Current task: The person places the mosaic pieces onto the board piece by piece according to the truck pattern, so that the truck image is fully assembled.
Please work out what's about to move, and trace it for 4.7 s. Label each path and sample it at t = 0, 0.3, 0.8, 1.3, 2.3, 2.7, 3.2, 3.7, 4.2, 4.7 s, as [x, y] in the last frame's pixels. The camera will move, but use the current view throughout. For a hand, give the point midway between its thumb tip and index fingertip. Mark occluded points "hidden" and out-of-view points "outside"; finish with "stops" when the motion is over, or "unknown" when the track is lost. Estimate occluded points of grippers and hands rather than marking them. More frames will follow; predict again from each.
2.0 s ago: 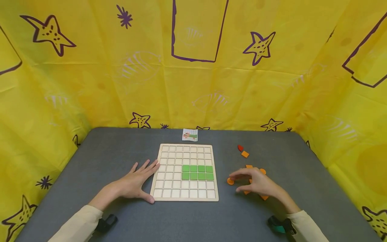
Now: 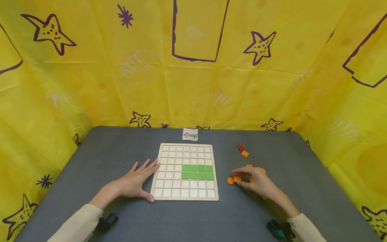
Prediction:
orange square tile: [237, 179] [231, 177] [222, 174] [213, 172] [191, 169] [185, 168] [180, 168] stops
right hand: [233, 180] [227, 178] [218, 175] [207, 173] [185, 170] [179, 169] [174, 169] stops

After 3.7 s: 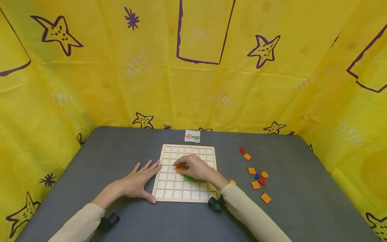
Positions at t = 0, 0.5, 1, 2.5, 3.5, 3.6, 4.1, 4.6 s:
right hand: [173, 171] [174, 171] [174, 171] [196, 172] [217, 172] [219, 172] [229, 173] [238, 179]

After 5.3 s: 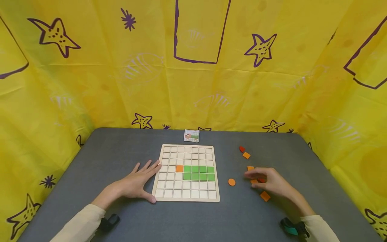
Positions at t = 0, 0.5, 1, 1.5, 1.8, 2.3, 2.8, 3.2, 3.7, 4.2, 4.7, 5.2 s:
orange square tile: [254, 182] [255, 183] [255, 184] [252, 180] [249, 177] [243, 174] [235, 171] [228, 169] [222, 166] [214, 162] [208, 160] [201, 159]
right hand: [247, 182] [251, 184] [252, 185] [248, 180] [245, 177] [240, 175] [232, 172] [224, 170] [218, 167] [210, 164] [203, 161] [196, 160]

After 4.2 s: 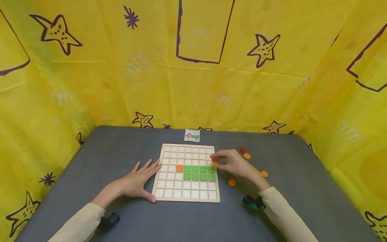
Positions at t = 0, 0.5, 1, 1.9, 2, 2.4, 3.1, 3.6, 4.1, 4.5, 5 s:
orange square tile: [215, 163] [209, 160] [202, 159] [187, 160] [186, 160] [182, 161] stops
right hand: [211, 164] [204, 161] [197, 160] [181, 161] [180, 161] [176, 162] [175, 161] [181, 160] [193, 160] [204, 157] [216, 160]

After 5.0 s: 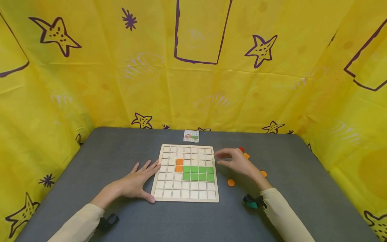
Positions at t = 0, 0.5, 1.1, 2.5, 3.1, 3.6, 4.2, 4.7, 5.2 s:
red pointed tile: hidden hidden hidden [260, 179] [256, 179] [256, 177] [254, 174] [247, 169] [240, 166]
right hand: [215, 160] [223, 165] [235, 169] [256, 180] [253, 179] [254, 179] [252, 175] [244, 170] [236, 167]

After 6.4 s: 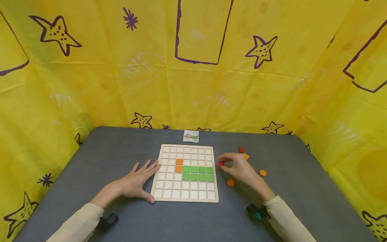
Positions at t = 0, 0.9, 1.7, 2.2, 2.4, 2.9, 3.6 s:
red pointed tile: [221, 163] [205, 162] [192, 159] [184, 158] [180, 158] [174, 159] [172, 161]
right hand: [217, 165] [201, 163] [188, 161] [178, 160] [174, 159] [168, 160] [165, 163]

